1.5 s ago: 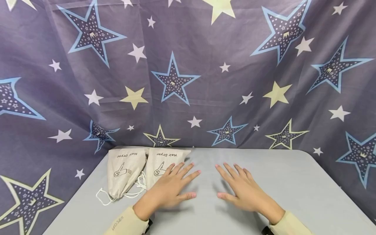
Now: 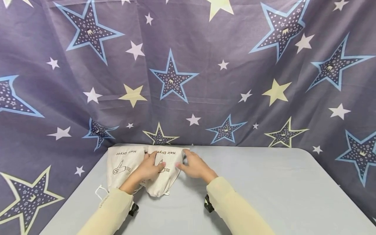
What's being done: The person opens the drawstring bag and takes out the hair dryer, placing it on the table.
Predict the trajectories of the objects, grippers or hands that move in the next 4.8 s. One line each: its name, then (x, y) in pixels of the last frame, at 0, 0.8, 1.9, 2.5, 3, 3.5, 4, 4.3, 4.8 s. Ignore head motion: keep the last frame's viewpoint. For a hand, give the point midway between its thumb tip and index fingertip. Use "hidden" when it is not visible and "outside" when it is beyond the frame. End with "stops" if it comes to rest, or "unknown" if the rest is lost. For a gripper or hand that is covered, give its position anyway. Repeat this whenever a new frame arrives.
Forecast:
cream drawstring hair dryer bag: (164, 169) (164, 169) (171, 168) (178, 168) (184, 168) (189, 168) (194, 169) (197, 169) (203, 171)
left hand: (156, 156) (156, 156) (163, 156) (170, 155) (176, 155) (181, 156) (187, 158) (190, 160) (197, 163)
right hand: (176, 156) (171, 157) (174, 161) (180, 161) (186, 162) (191, 162) (198, 163) (201, 164) (209, 166)

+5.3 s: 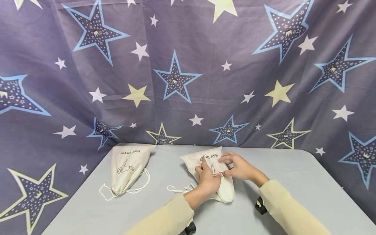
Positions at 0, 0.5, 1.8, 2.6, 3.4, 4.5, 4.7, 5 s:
cream drawstring hair dryer bag: (210, 172) (210, 172) (209, 171) (207, 165) (208, 157) stops
left hand: (205, 164) (206, 166) (218, 192) (210, 169) (205, 151) (212, 153) stops
right hand: (216, 166) (217, 167) (219, 171) (218, 157) (216, 150) (216, 147) stops

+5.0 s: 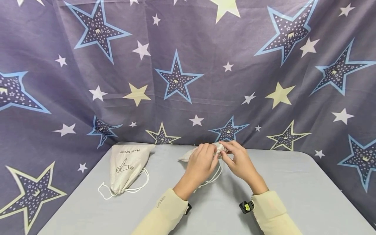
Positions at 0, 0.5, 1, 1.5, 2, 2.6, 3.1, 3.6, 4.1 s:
right hand: (215, 146) (219, 148) (217, 149) (217, 150) (220, 149) (221, 149) (224, 149) (224, 150) (228, 149)

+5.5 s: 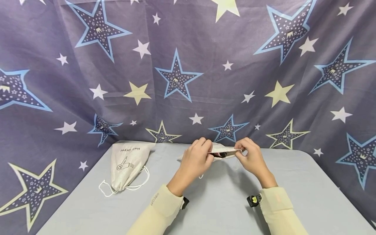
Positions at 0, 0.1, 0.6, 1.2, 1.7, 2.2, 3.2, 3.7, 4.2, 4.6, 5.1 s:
cream drawstring hair dryer bag: (214, 153) (213, 153) (214, 153) (215, 153) (214, 152) (213, 157) (213, 167) (213, 167) stops
pink hair dryer with black cord: (219, 155) (219, 156) (217, 159) (216, 159) (216, 160) (222, 167) (229, 188) (229, 188) (229, 188) (225, 181) (223, 178)
left hand: (203, 152) (202, 153) (201, 156) (198, 157) (199, 157) (204, 166) (215, 192) (216, 190) (214, 183) (210, 178) (206, 170)
right hand: (232, 149) (233, 150) (235, 151) (237, 151) (236, 150) (237, 153) (242, 173) (240, 179) (224, 182) (216, 179) (218, 179)

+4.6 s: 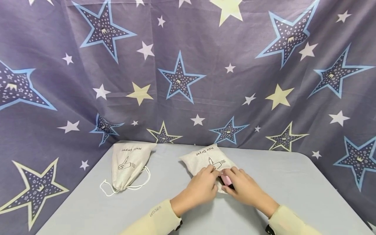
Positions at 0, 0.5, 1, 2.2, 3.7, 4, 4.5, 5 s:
left hand: (212, 178) (207, 171) (185, 160) (184, 158) (182, 158) (185, 162) (187, 167) (185, 167)
right hand: (217, 179) (219, 179) (219, 181) (220, 177) (232, 181) (234, 182) (231, 180) (232, 178)

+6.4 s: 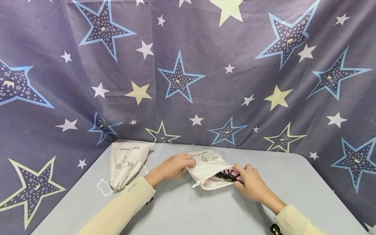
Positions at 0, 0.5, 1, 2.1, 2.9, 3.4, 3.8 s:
cream drawstring hair dryer bag: (209, 166) (207, 164) (206, 167) (202, 175) (196, 172) (196, 175) (196, 176)
pink hair dryer with black cord: (226, 175) (221, 175) (219, 180) (222, 182) (223, 175) stops
left hand: (182, 167) (179, 163) (177, 166) (203, 154) (191, 151) (200, 157) (199, 155)

